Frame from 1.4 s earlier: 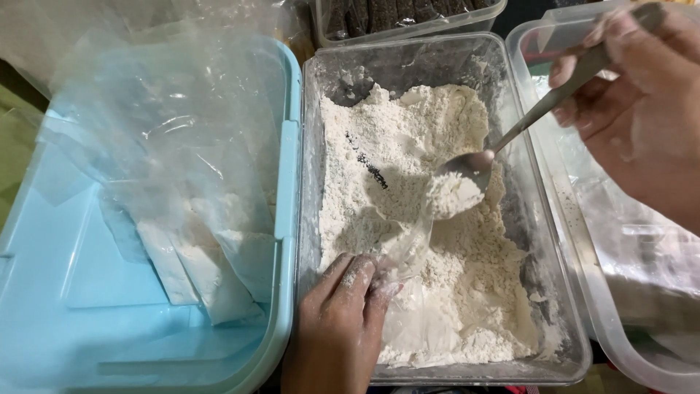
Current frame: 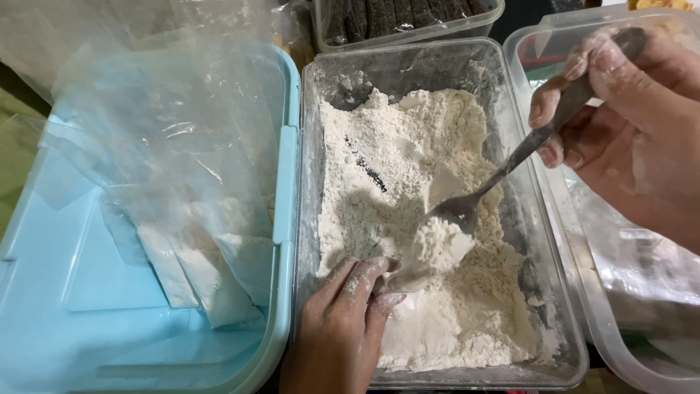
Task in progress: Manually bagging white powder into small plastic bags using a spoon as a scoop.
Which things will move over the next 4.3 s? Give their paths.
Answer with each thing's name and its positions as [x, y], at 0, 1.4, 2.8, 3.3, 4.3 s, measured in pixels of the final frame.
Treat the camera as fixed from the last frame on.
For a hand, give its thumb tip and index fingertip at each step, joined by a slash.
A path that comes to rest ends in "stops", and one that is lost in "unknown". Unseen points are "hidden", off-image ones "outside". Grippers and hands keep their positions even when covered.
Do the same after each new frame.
metal spoon: [510, 166] [512, 146] [443, 237] [495, 131] [500, 133]
small clear plastic bag: [407, 274] [397, 259] [422, 286] [419, 253] [421, 257]
left hand: [389, 295]/[379, 260] [380, 285]/[366, 256] [394, 289]/[395, 283] [385, 275]/[391, 272] [383, 277]/[392, 280]
right hand: [596, 50]/[568, 79] [626, 140]/[612, 154] [476, 271]/[451, 269] [532, 102]/[522, 96] [568, 43]/[543, 59]

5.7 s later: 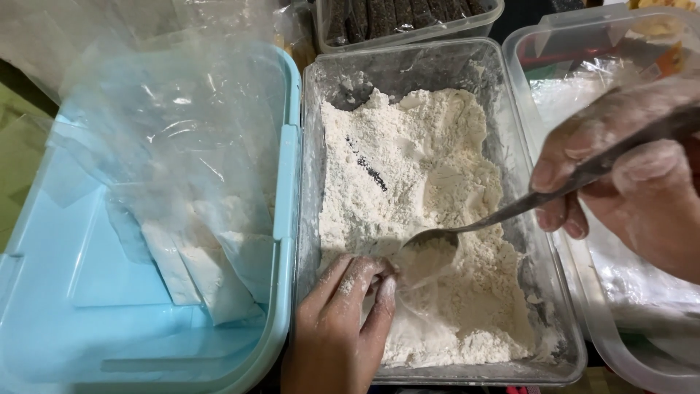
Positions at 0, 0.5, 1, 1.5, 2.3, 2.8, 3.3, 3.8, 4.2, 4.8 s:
metal spoon: [514, 208] [532, 98] [470, 159] [496, 131] [534, 135] [523, 188] [532, 128] [487, 198] [485, 197] [468, 217]
small clear plastic bag: [420, 274] [412, 248] [422, 247] [424, 252] [422, 252] [416, 256] [412, 246] [424, 241] [427, 244] [423, 253]
right hand: [626, 165]/[574, 162] [671, 51]/[611, 52] [510, 113]/[486, 124] [565, 41]/[544, 63] [694, 25]/[617, 64] [640, 130]/[607, 157] [689, 98]/[639, 71] [504, 187]/[506, 188] [512, 206]/[492, 183] [499, 229]/[481, 208]

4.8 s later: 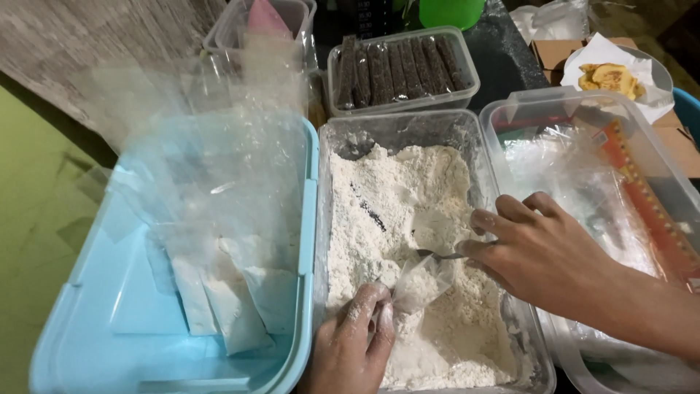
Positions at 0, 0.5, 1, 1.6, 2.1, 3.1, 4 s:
metal spoon: [455, 255] [470, 252] [470, 252] [470, 252] [452, 227] [433, 199] [495, 161]
small clear plastic bag: [418, 286] [417, 282] [412, 285] [415, 274] [393, 288] [423, 271] [417, 267]
left hand: [386, 311]/[390, 297] [383, 311]/[386, 295] [389, 299]/[388, 274] [385, 299]/[384, 278] [401, 295]/[390, 273] [400, 301]/[388, 297] [394, 301]/[389, 295]
right hand: [484, 266]/[467, 247] [454, 267]/[421, 227] [485, 311]/[432, 275] [458, 276]/[431, 234] [409, 281]/[393, 267] [473, 194]/[444, 184] [523, 161]/[512, 148]

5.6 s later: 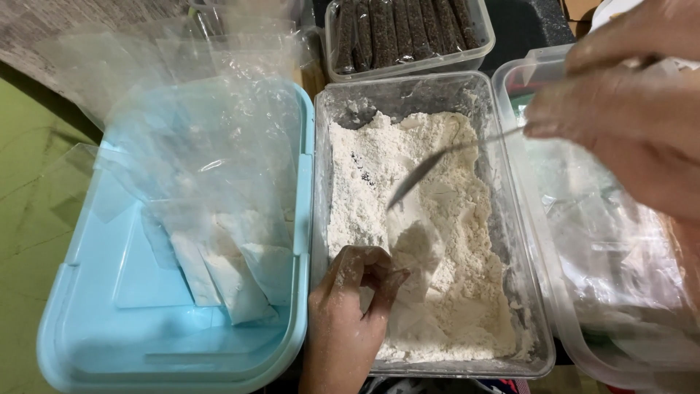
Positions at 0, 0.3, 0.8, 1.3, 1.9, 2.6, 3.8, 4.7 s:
metal spoon: [492, 138] [469, 142] [465, 201] [514, 118] [536, 147] [539, 145] [466, 201] [426, 185]
small clear plastic bag: [413, 250] [414, 252] [423, 248] [424, 250] [431, 262] [429, 264] [414, 243] [423, 272]
left hand: [405, 272]/[387, 267] [399, 274]/[386, 270] [403, 281]/[406, 248] [409, 284]/[408, 251] [409, 286]/[401, 288] [405, 286]/[396, 293] [393, 279]/[386, 275] [411, 282]/[386, 273]
right hand: [533, 135]/[540, 105] [505, 136]/[489, 111] [483, 188]/[470, 188] [547, 111]/[538, 95] [581, 137]/[562, 115] [586, 139]/[570, 106] [446, 254]/[427, 230] [432, 146]/[423, 160]

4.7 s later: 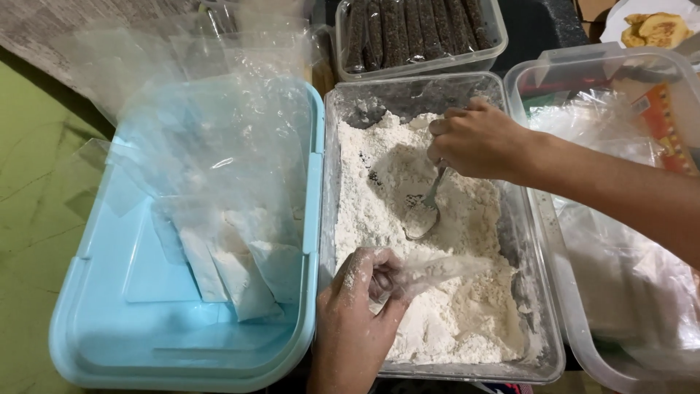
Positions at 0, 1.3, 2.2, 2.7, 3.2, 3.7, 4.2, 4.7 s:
metal spoon: [435, 186] [449, 182] [537, 141] [506, 183] [505, 157] [455, 207] [478, 297] [478, 297]
small clear plastic bag: [433, 274] [426, 251] [426, 253] [428, 249] [417, 248] [415, 242] [418, 246] [408, 259]
left hand: [421, 283]/[396, 274] [399, 275]/[389, 260] [397, 284]/[384, 267] [406, 273]/[394, 262] [401, 268]/[391, 237] [387, 275]/[388, 244] [387, 280]/[390, 246] [434, 287]/[390, 229]
right hand: [442, 147]/[433, 160] [481, 175]/[454, 173] [570, 139]/[534, 126] [534, 173]/[511, 159] [565, 156]/[589, 180] [496, 204]/[472, 189] [452, 218]/[414, 195] [418, 229]/[425, 227]

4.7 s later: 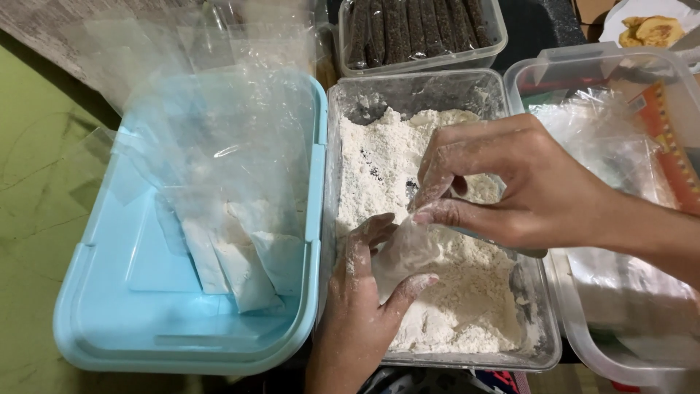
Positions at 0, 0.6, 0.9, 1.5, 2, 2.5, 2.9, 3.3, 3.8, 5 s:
small clear plastic bag: [407, 247] [401, 220] [405, 219] [416, 215] [425, 194] [419, 195] [449, 125] [434, 152] [426, 175] [271, 152]
left hand: [432, 276]/[389, 220] [398, 276]/[389, 229] [406, 278]/[379, 228] [406, 273]/[392, 233] [433, 283]/[396, 233] [403, 280]/[379, 290] [420, 277]/[382, 207] [419, 271]/[391, 234] [419, 273]/[394, 261] [448, 294]/[428, 275]
right hand: [417, 217]/[423, 215] [414, 206]/[426, 192] [411, 228]/[411, 217] [421, 215]/[433, 213] [418, 192]/[420, 193] [412, 212]/[396, 196] [437, 161]/[434, 166] [431, 186]/[430, 189] [420, 185]/[413, 208] [284, 48]/[270, 101]

